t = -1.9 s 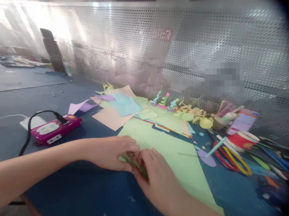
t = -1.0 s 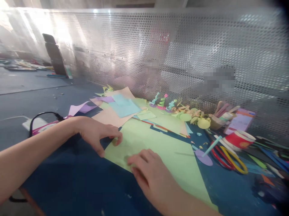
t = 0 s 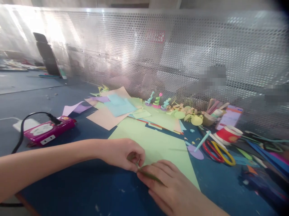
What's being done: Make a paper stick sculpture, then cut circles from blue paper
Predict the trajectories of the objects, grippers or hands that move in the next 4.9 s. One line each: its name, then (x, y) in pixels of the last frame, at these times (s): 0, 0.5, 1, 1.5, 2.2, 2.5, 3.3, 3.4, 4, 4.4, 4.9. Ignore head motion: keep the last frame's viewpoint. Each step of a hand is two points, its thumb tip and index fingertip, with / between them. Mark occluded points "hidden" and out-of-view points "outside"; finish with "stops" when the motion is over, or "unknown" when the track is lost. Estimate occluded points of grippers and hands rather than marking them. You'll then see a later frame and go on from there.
large light green paper sheet: (151, 153) (150, 154) (151, 152) (157, 153) (155, 156) (153, 155) (161, 135) (163, 137) (168, 155) (171, 156) (168, 152)
left hand: (136, 172)/(141, 169) (135, 172)/(140, 169) (128, 168)/(140, 168) (121, 162)/(133, 154) (115, 137)/(123, 138) (152, 128)/(153, 135) (142, 103)/(152, 108) (136, 102)/(150, 109) (159, 127)/(160, 127) (161, 132)/(161, 135) (158, 125)/(156, 126)
right hand: (151, 191)/(137, 177) (153, 189)/(139, 176) (171, 197)/(159, 185) (208, 210)/(194, 197) (208, 205)/(199, 181) (197, 197)/(194, 198) (197, 150)/(199, 155) (198, 151)/(200, 155) (210, 145)/(201, 150) (207, 145)/(208, 153) (206, 148)/(203, 158)

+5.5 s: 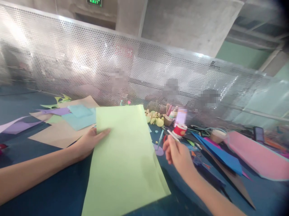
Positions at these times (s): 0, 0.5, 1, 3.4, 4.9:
large light green paper sheet: (124, 155) (120, 148) hidden (109, 123) (116, 120)
scissors with red and yellow handles: (170, 138) (170, 142) (184, 127) hidden (160, 152)
left hand: (112, 132)/(114, 131) (109, 127)/(111, 129) unknown
right hand: (167, 138)/(165, 149) (171, 145)/(174, 150) (170, 132)/(171, 132) unknown

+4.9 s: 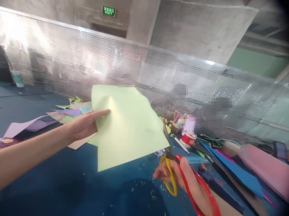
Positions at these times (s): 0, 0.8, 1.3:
large light green paper sheet: (127, 126) (126, 130) (127, 134)
left hand: (110, 112)/(115, 109) (113, 118)/(118, 116) (114, 120)/(119, 119)
right hand: (181, 157)/(168, 178) (177, 153)/(167, 183) (175, 154)/(166, 180)

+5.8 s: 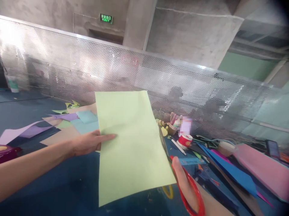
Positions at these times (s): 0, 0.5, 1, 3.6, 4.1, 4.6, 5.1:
large light green paper sheet: (131, 144) (129, 147) (132, 149) (133, 155) (137, 158) stops
scissors with red and yellow handles: (174, 167) (174, 166) (174, 165) (178, 165) (181, 163) stops
left hand: (117, 135)/(123, 134) (117, 135)/(123, 134) (118, 140)/(125, 136) (120, 144)/(126, 139) (122, 148)/(130, 145) stops

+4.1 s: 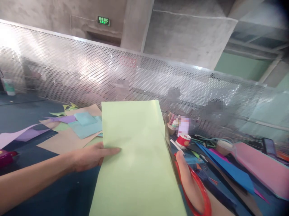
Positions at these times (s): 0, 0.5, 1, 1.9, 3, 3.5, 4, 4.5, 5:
large light green paper sheet: (135, 159) (136, 159) (136, 159) (137, 164) (138, 164) (138, 165) (142, 167) stops
scissors with red and yellow handles: (178, 163) (178, 162) (178, 162) (182, 163) (182, 161) (185, 160) (189, 159) hidden (187, 157)
left hand: (120, 150)/(128, 146) (121, 150)/(128, 147) (121, 151)/(128, 147) (121, 157)/(130, 152) (122, 159)/(131, 153) (122, 161)/(131, 156) (124, 167)/(133, 163) (124, 169)/(133, 166) (125, 168)/(134, 167)

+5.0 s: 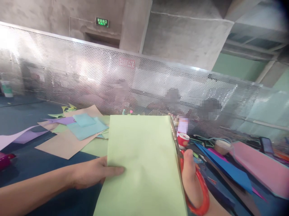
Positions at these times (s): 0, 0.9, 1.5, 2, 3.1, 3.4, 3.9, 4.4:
large light green paper sheet: (141, 169) (133, 165) (82, 145) (81, 141) stops
scissors with red and yellow handles: hidden hidden (174, 150) (164, 145) stops
blue paper stick on purple round base: hidden hidden (154, 154) (154, 153) (138, 150) (138, 152) (138, 155) (139, 156)
thin light green paper strip: hidden hidden (165, 151) (161, 155) (157, 139) (164, 163) (166, 168) (167, 167)
left hand: (124, 170)/(133, 168) (119, 156)/(125, 152) (93, 121)/(92, 113) (147, 147)/(147, 148) (142, 142)/(142, 142) (142, 142)/(143, 144) (143, 144)/(143, 145) (143, 145)/(144, 142)
right hand: (182, 153)/(162, 147) (195, 149)/(179, 166) (175, 150)/(178, 153) (157, 142)/(157, 139) (189, 103)/(177, 110) (153, 143)/(150, 150) (148, 141)/(150, 144) (147, 146)/(146, 152)

